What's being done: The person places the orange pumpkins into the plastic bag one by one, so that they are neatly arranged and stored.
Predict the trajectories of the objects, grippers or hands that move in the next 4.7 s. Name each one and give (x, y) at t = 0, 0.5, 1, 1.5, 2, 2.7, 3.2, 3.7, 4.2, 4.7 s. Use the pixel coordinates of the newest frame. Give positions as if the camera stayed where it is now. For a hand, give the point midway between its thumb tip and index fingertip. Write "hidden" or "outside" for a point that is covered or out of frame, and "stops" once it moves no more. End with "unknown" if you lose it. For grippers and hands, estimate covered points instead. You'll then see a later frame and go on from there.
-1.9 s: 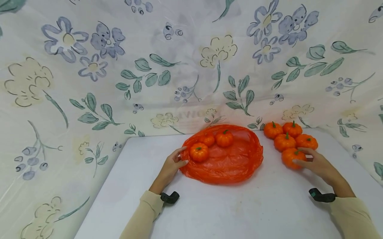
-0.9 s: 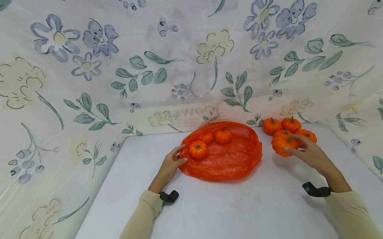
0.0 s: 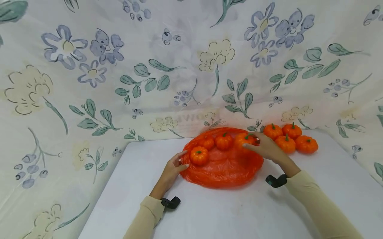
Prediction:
right hand: (236, 140) (230, 140) (231, 140) (233, 139) (233, 140) (233, 141) (234, 140) (234, 141) (237, 141) (264, 138)

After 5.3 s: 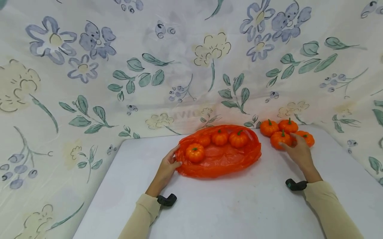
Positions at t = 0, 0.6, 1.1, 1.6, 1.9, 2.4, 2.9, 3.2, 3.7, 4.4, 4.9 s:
small orange pumpkin: (281, 140) (281, 140) (281, 139) (279, 133) (268, 131) (236, 131) (219, 134) (215, 135) (214, 144) (214, 148) (213, 148)
right hand: (275, 137) (273, 139) (274, 138) (271, 131) (260, 130) (229, 130) (211, 134) (208, 135) (206, 142) (206, 147) (205, 147)

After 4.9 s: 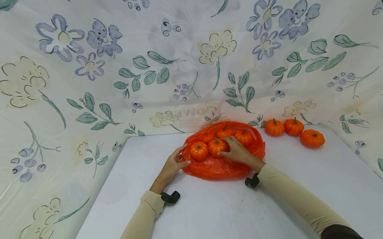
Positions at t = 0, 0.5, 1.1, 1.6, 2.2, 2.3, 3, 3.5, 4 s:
small orange pumpkin: (312, 139) (312, 139) (312, 139) (312, 139) (312, 138) (312, 139) (313, 137) (288, 132) (250, 138)
right hand: (209, 146) (213, 142) (260, 127) (308, 127) (309, 134) (308, 135) (307, 133) (280, 129) (243, 135)

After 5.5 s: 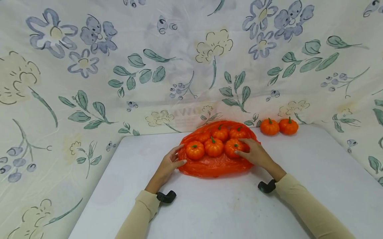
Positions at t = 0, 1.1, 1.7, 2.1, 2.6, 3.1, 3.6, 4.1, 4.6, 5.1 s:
small orange pumpkin: (288, 126) (288, 126) (288, 126) (288, 126) (288, 127) (288, 127) (289, 127) (287, 118) (252, 126) (220, 141)
right hand: (227, 145) (230, 143) (265, 124) (281, 120) (281, 124) (280, 124) (280, 125) (279, 116) (243, 125) (212, 141)

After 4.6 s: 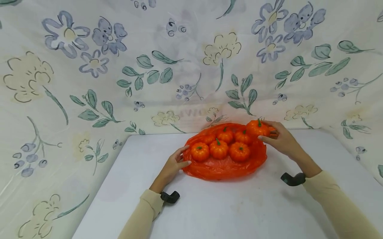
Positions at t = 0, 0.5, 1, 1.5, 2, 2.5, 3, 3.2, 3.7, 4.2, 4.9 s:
small orange pumpkin: (259, 129) (226, 143) (211, 157) (210, 160) (210, 163) stops
right hand: (249, 128) (218, 143) (201, 156) (201, 160) (201, 163) (202, 164) (202, 164) (204, 161) (237, 132) (268, 124) (266, 129)

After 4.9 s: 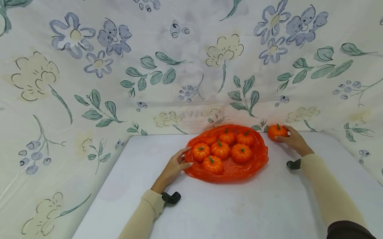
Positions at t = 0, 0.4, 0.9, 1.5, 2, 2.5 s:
small orange pumpkin: (278, 132) (281, 130) (274, 130) (242, 151) (233, 160) hidden
right hand: (268, 130) (272, 128) (265, 129) (234, 150) (225, 160) unknown

